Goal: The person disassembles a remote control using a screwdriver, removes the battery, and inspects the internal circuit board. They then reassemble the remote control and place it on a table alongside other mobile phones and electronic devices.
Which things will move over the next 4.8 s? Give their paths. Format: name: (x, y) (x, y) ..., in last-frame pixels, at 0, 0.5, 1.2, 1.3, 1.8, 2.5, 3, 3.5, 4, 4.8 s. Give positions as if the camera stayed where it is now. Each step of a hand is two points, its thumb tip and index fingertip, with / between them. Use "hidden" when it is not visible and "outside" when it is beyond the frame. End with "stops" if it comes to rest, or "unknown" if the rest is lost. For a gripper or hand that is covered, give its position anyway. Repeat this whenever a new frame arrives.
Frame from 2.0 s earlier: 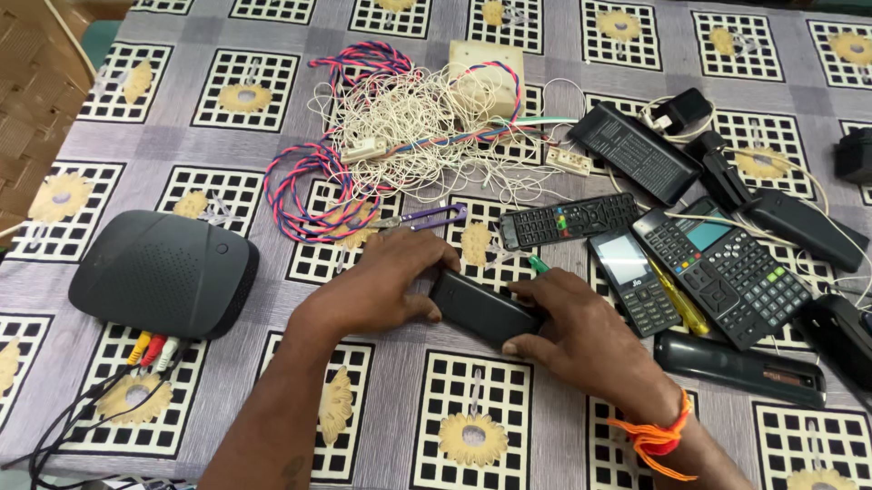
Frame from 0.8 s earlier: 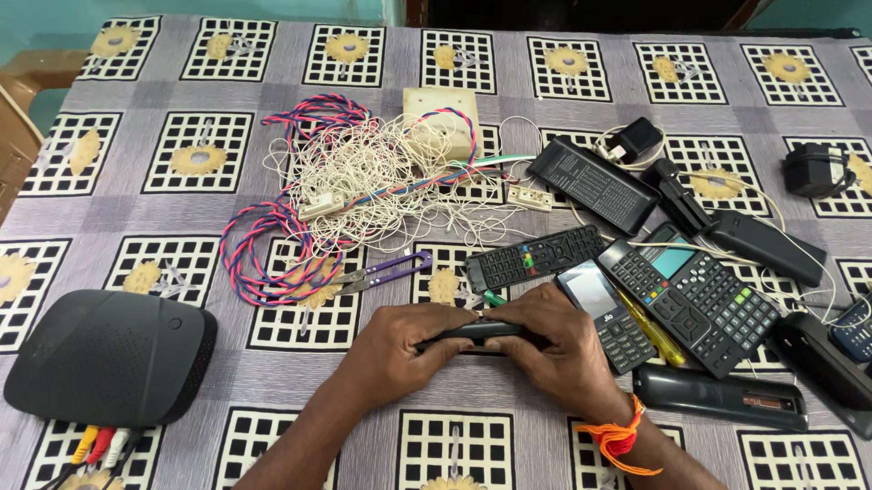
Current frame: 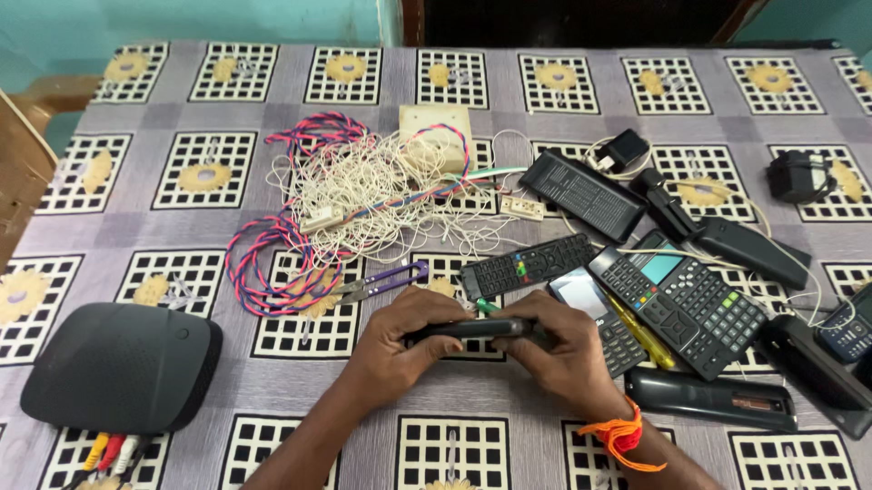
black keypad phone: (473, 329) (479, 352) (471, 340) (478, 326) (475, 348) (473, 341) (474, 352) (467, 359) (444, 347) (518, 260)
left hand: (459, 348)/(464, 322) (470, 377)/(468, 342) (435, 347)/(437, 318) (436, 337)/(434, 308) (467, 367)/(474, 333) (467, 370)/(469, 338) (467, 368)/(466, 352) (474, 392)/(477, 355) (426, 346)/(430, 329) (438, 322)/(442, 279)
right hand: (500, 342)/(497, 315) (491, 366)/(493, 334) (484, 374)/(486, 333) (492, 353)/(499, 330) (491, 367)/(489, 340) (502, 356)/(498, 331) (490, 375)/(492, 343) (491, 375)/(490, 347) (464, 382)/(470, 350) (564, 282)/(553, 263)

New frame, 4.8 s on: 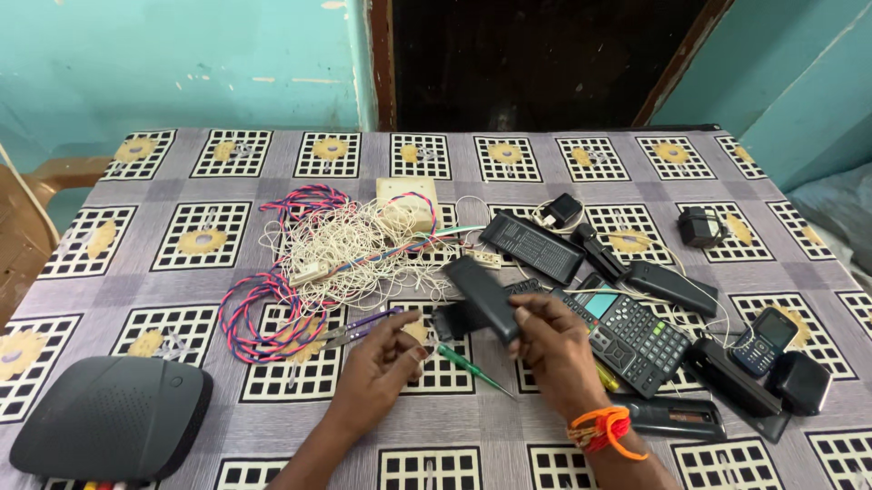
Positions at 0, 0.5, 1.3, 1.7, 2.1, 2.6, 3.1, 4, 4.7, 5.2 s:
black keypad phone: (482, 298) (409, 338) (364, 366) (368, 367) (369, 358) (348, 368) (348, 368) hidden (327, 413) (335, 392)
black Jio keypad phone: (672, 287) (672, 287) (672, 287) (672, 287) (672, 287) (672, 287) (672, 287) (659, 282) (666, 278) (438, 417)
white charger cable: (635, 294) (635, 294) (574, 298) (607, 282) (697, 266) (720, 285) (685, 307) (649, 306) stops
left hand: (415, 355)/(419, 318) (396, 335)/(410, 307) (376, 391)/(364, 337) (375, 395)/(374, 336) (384, 382)/(379, 323) (450, 411)/(454, 387) (435, 401)/(441, 382) (389, 368)/(386, 341) (354, 353)/(345, 342) (367, 397)/(341, 350)
right hand: (521, 315)/(511, 300) (469, 372)/(451, 339) (539, 314)/(536, 303) (610, 287)/(611, 280) (721, 273)/(703, 265) (836, 311)/(789, 267) (700, 291)/(690, 281) (655, 302)/(675, 277) (655, 294)/(682, 273) (452, 409)/(429, 372)

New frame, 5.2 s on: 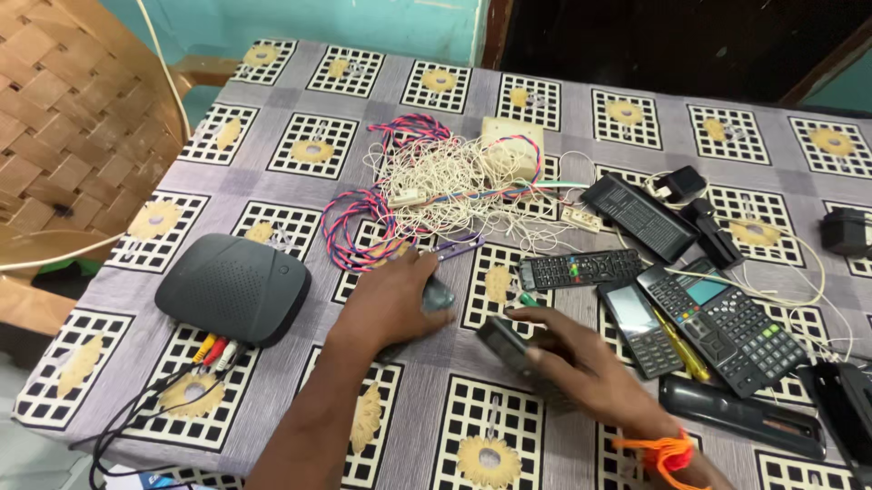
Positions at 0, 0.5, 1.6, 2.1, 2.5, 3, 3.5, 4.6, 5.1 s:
black keypad phone: (420, 310) (423, 326) (387, 323) (376, 315) (375, 319) (368, 317) (377, 314) (373, 307) (371, 308)
black Jio keypad phone: (518, 357) (492, 344) (429, 333) (418, 322) (420, 328) (414, 321) stops
black Jio keypad phone with shiny screen: (639, 328) (639, 328) (639, 328) (639, 328) (639, 328) (609, 321) (621, 306) (483, 333) (459, 327)
left hand: (450, 322)/(432, 273) (449, 323)/(428, 266) (390, 383)/(387, 325) (391, 375)/(376, 320) (382, 378)/(372, 321) (379, 384)/(367, 315) (394, 384)/(381, 314) (394, 373)/(379, 309) (392, 374)/(378, 309)
right hand: (534, 352)/(515, 313) (522, 367)/(515, 306) (438, 391)/(443, 337) (425, 382)/(434, 331) (429, 387)/(440, 334) (612, 303)/(626, 296) (616, 343)/(643, 298) (505, 384)/(483, 289) (469, 386)/(464, 307)

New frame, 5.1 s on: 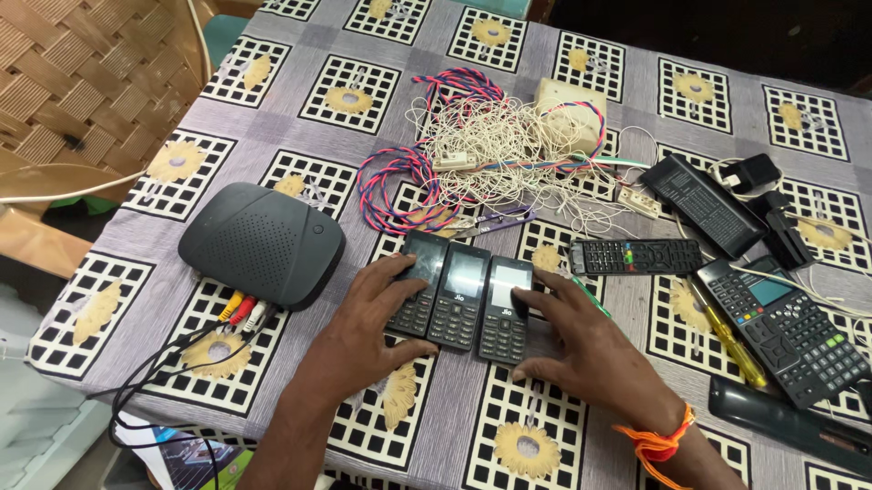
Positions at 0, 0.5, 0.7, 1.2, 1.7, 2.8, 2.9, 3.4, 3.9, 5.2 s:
left hand: (432, 355)/(422, 284) (434, 357)/(424, 284) (435, 356)/(425, 283) (435, 357)/(422, 283) (422, 355)/(370, 296) (430, 349)/(370, 296) (430, 349)/(371, 297) (431, 350)/(382, 302) (405, 346)/(377, 302) (437, 353)/(392, 292)
right hand: (515, 376)/(515, 290) (510, 377)/(519, 291) (511, 377)/(521, 290) (514, 378)/(524, 288) (527, 363)/(536, 290) (523, 365)/(534, 298) stops

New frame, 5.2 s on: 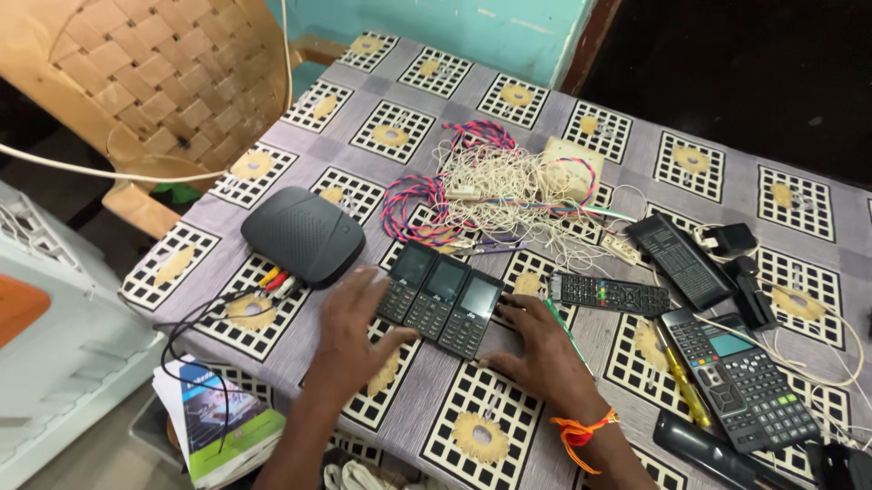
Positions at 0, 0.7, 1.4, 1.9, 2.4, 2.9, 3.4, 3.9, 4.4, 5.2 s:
black keypad phone: (405, 282) (399, 276) (376, 274) (368, 269) stops
black Jio keypad phone: (436, 297) (439, 277) (417, 275) (401, 285) (401, 285) (400, 277) (399, 276) (404, 282) stops
black Jio keypad phone with shiny screen: (470, 314) (477, 305) (454, 301) (438, 301) (438, 301) (436, 294) (437, 295) stops
left hand: (412, 333)/(385, 277) (497, 351)/(489, 276) (463, 338)/(460, 269) (405, 322)/(343, 273) (329, 335)/(314, 298) (343, 324)/(325, 291) (343, 318)/(327, 284) (346, 315)/(330, 283) (382, 336)/(348, 296) (540, 461)/(539, 388)
right hand: (484, 361)/(500, 306) (532, 313)/(533, 299) (526, 316)/(531, 298) (513, 314)/(516, 294) (495, 233)/(444, 222) (452, 207)/(396, 207) (447, 208)/(392, 205) (446, 213)/(394, 212) (489, 191)/(422, 196) (571, 433)/(562, 393)

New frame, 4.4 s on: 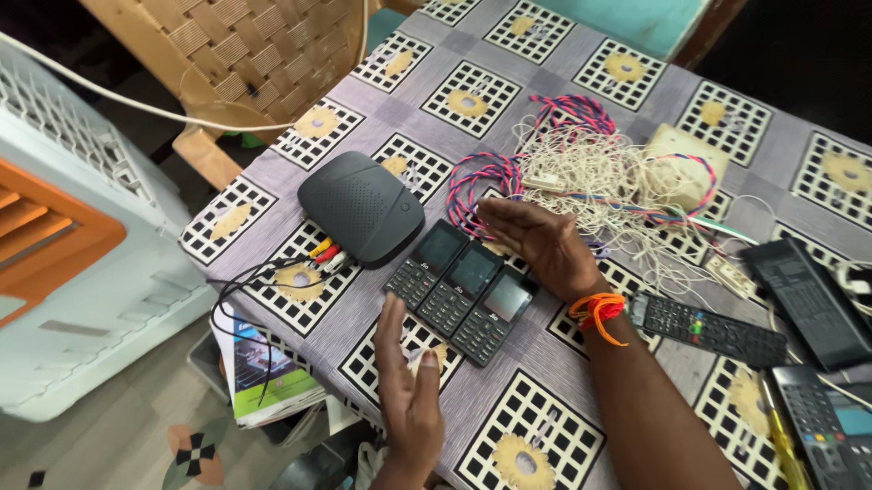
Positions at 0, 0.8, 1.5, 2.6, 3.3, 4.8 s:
black remote with coloured buttons: (706, 329) (706, 329) (695, 334) (649, 292) (670, 343) (670, 343)
green tester screwdriver: (643, 404) (643, 404) (643, 404) (663, 407) (697, 426) (697, 426)
left hand: (426, 356)/(394, 304) outside/(591, 442) (653, 348)/(657, 307) (631, 290)/(633, 272) (669, 338)/(666, 332) (660, 344)/(654, 337)
right hand: (576, 214)/(490, 201) outside/(618, 455) (749, 474)/(758, 446) (685, 425)/(686, 422) outside outside

